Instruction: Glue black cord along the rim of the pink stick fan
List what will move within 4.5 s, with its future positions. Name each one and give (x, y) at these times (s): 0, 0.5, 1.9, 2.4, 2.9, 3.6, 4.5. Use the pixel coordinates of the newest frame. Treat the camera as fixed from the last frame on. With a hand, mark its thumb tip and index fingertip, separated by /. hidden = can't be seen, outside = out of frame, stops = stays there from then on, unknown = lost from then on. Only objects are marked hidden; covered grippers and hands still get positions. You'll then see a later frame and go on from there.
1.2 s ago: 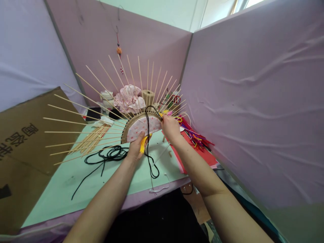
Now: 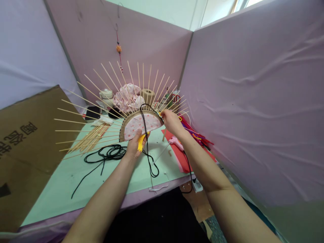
right hand: (165, 115)/(161, 115) (167, 123)/(164, 117) (166, 121)/(164, 116) (165, 120)/(163, 116) (166, 120)/(164, 116) (170, 122)/(169, 116) (168, 122)/(167, 114)

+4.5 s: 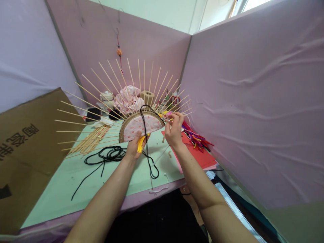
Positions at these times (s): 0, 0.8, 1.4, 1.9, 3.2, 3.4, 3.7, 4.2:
pink stick fan with yellow tassel: (141, 124) (141, 124) (139, 124) (137, 123) (130, 120) (131, 121) (133, 121) (134, 122)
black cord strand: (147, 138) (148, 138) (147, 137) (149, 143) stops
pink hot glue gun: hidden hidden (177, 141) (177, 141) (170, 135) (170, 137) (165, 142) (160, 158)
left hand: (141, 130)/(142, 131) (142, 131)/(144, 131) (143, 131)/(143, 128) (141, 131)/(140, 128) (132, 128)/(132, 126) (134, 128)/(133, 127) stops
right hand: (168, 123)/(167, 116) (167, 121)/(166, 116) (148, 119)/(150, 119) (150, 135)/(148, 136) (172, 142)/(173, 135) (171, 145)/(173, 137) (166, 151)/(167, 144) (163, 168)/(162, 158)

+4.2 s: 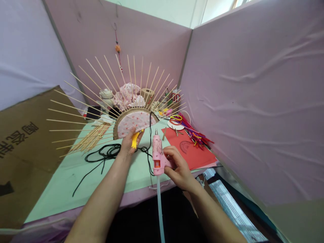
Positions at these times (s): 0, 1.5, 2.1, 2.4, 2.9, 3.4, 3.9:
pink stick fan with yellow tassel: (134, 119) (138, 122) (142, 124) stops
black cord strand: (150, 143) (154, 142) (157, 144) stops
pink hot glue gun: (158, 156) (189, 131) (186, 131) stops
left hand: (135, 127)/(135, 126) (138, 129)/(137, 126) (142, 132)/(142, 127) stops
right hand: (162, 166)/(161, 156) (184, 138)/(177, 136) (188, 134)/(177, 139) (188, 134)/(178, 141) stops

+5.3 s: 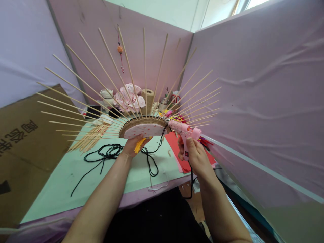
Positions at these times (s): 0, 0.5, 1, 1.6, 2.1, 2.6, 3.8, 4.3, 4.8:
pink stick fan with yellow tassel: (143, 126) (144, 127) (144, 127) (145, 128) (145, 128) (145, 128) (137, 121) (134, 122) (140, 124)
black cord strand: (158, 146) (159, 146) (159, 146) (160, 148) (160, 148) (161, 148) (154, 143) (155, 144) (141, 117)
pink hot glue gun: (185, 133) (185, 133) (185, 133) (185, 133) (184, 133) (184, 134) hidden (175, 142) (175, 142)
left hand: (144, 134)/(144, 128) (145, 135)/(145, 128) (145, 134)/(145, 127) (146, 136)/(146, 129) (147, 136)/(146, 129) (147, 135)/(146, 128) (138, 129)/(137, 126) (137, 128)/(136, 128) (141, 130)/(140, 129)
right hand: (187, 136)/(178, 144) (186, 137)/(179, 145) (187, 136)/(177, 142) (186, 137)/(179, 146) (186, 137)/(178, 145) (185, 137)/(177, 143) (165, 133)/(168, 127) (153, 115)/(157, 118) (121, 97)/(126, 98)

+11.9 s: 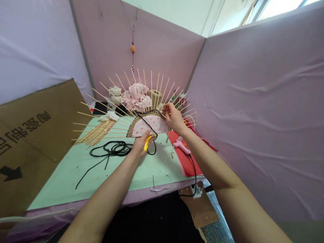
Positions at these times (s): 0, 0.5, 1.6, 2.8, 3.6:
right hand: (167, 113)/(163, 108) (168, 114)/(165, 109) (173, 118)/(171, 110) (171, 121)/(167, 115) (173, 125)/(171, 116)

